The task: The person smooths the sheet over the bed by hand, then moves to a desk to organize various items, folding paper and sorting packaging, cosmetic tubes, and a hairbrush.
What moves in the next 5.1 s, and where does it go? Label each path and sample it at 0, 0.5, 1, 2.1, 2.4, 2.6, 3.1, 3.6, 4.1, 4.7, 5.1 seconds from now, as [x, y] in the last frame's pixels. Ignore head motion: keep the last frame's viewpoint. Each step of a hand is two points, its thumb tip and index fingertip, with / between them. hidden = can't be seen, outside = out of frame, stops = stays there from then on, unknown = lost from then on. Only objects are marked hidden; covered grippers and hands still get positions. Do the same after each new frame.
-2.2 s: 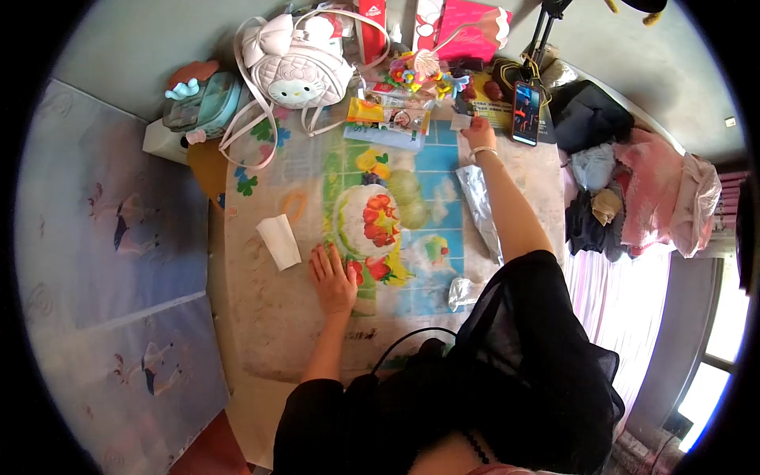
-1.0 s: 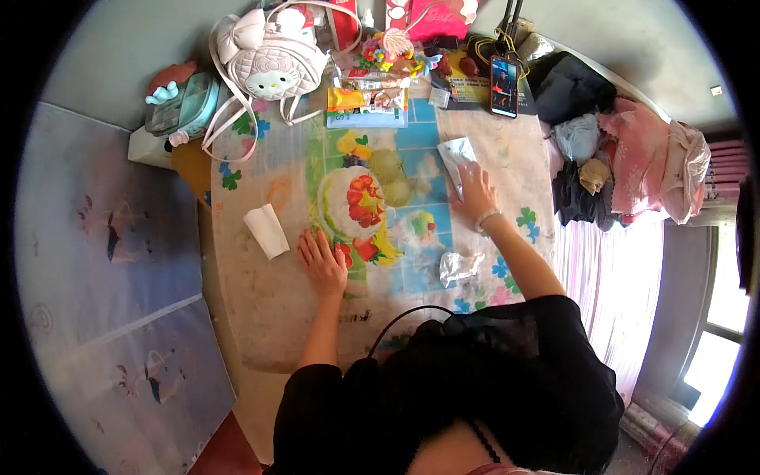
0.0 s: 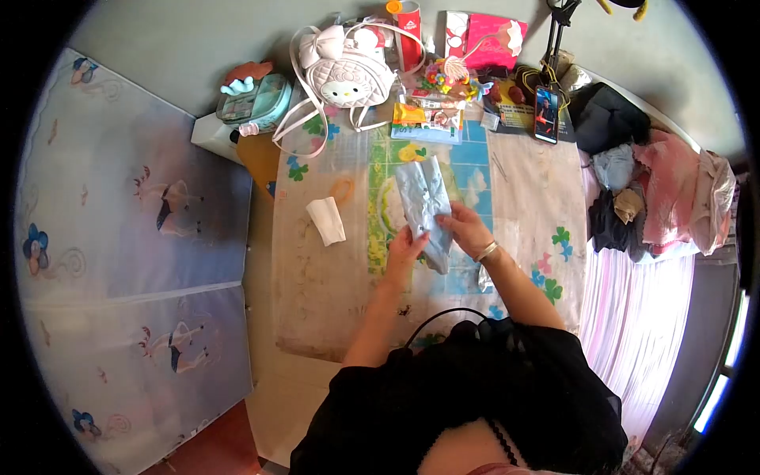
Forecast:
pale blue plastic packaging bag: [425, 211] [437, 252] [431, 231] [421, 259] [437, 247] [447, 241] [442, 249] [440, 254] stops
left hand: [418, 236]/[417, 223] [416, 240]/[429, 236] [445, 249]/[441, 242] [404, 251]/[390, 232] [386, 256]/[377, 241] [398, 260]/[391, 240] [393, 253]/[395, 250] [384, 250]/[389, 254] [382, 254]/[381, 250] [393, 255]/[385, 241] [406, 259]/[404, 254]
right hand: [442, 217]/[435, 204] [456, 239]/[450, 234] [445, 266]/[459, 255] [458, 291]/[458, 278] [496, 270]/[499, 250] [507, 267]/[511, 242] [518, 245]/[510, 245] [512, 258]/[504, 242] [505, 265]/[504, 251] [503, 252]/[502, 246] [506, 248]/[502, 251]

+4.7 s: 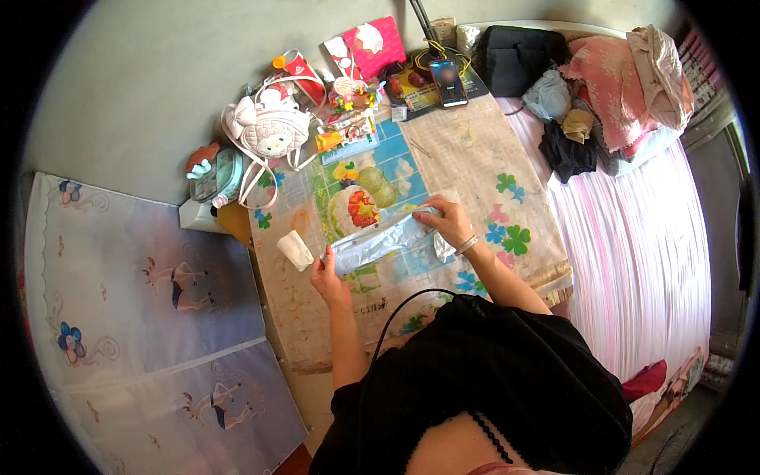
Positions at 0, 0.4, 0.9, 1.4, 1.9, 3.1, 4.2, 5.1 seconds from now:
left hand: [332, 253]/[326, 246] [339, 252]/[340, 249] [336, 254]/[334, 250] [339, 256]/[335, 250] [337, 262]/[331, 258] [365, 257]/[368, 247] [370, 263]/[373, 246] [373, 254]/[380, 242]
right hand: [418, 216]/[420, 212] [418, 211]/[421, 216] [421, 212]/[418, 210] [423, 207]/[419, 207] [424, 209]/[419, 203] [392, 276]/[386, 268] [390, 259]/[387, 252] [389, 259]/[378, 240]

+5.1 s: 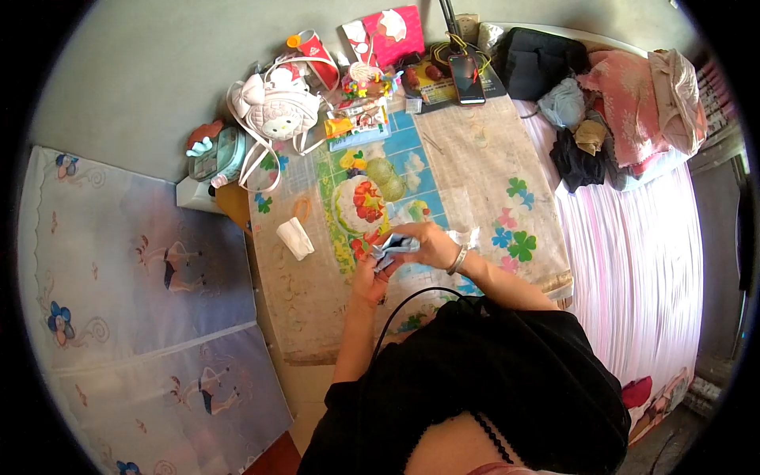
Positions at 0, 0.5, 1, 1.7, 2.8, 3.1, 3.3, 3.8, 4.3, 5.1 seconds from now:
pale blue plastic packaging bag: [394, 249] [397, 252] [391, 243] [375, 251] [381, 223] [383, 217] [382, 216] [380, 247] [379, 248] [374, 248]
left hand: [380, 251]/[388, 238] [383, 257]/[384, 232] [390, 254]/[390, 242] [356, 238]/[370, 222] [378, 247]/[369, 243] [381, 255]/[382, 245] [377, 252]/[378, 248] [367, 248]/[367, 239] [365, 254]/[369, 258] [365, 241]/[370, 238]
right hand: [398, 258]/[389, 238] [401, 241]/[397, 228] [400, 230]/[402, 225] [398, 283]/[376, 257] [394, 243]/[387, 226] [396, 231]/[389, 218] [395, 230]/[391, 222] [396, 233]/[386, 231] [390, 238]/[392, 238] [390, 246]/[383, 242]

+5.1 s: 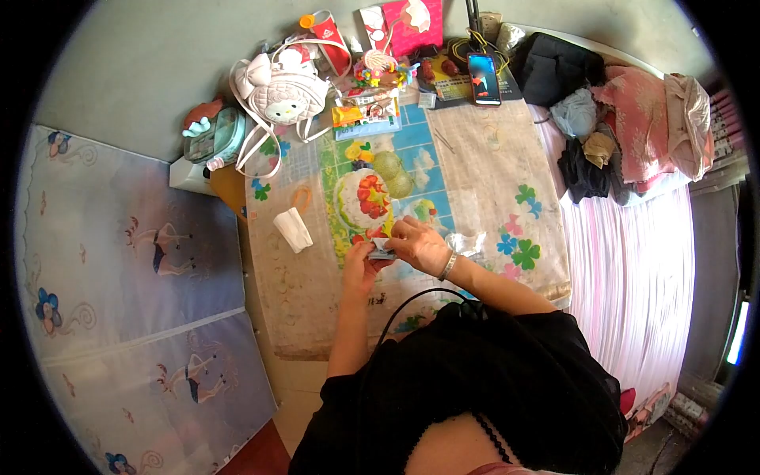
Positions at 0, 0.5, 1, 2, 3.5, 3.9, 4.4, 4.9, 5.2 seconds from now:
pale blue plastic packaging bag: [381, 249] [365, 240] [325, 162] hidden hidden hidden hidden hidden hidden
folded white paper napkin: [293, 230] [293, 230] [293, 230] [293, 230] [278, 207] [261, 201] [291, 160] [304, 203] [310, 196]
left hand: [371, 241]/[376, 238] [355, 241]/[353, 237] [320, 168]/[305, 168] [309, 174]/[297, 165] [291, 220]/[271, 223] [281, 204]/[266, 204] [277, 175]/[271, 168] [302, 203]/[294, 200] [306, 198]/[296, 196]
right hand: [399, 249]/[392, 245] [430, 223]/[427, 205] [487, 194]/[498, 174] [484, 188]/[493, 169] [463, 229]/[457, 219] [476, 237]/[471, 233] [464, 238]/[461, 233] stops

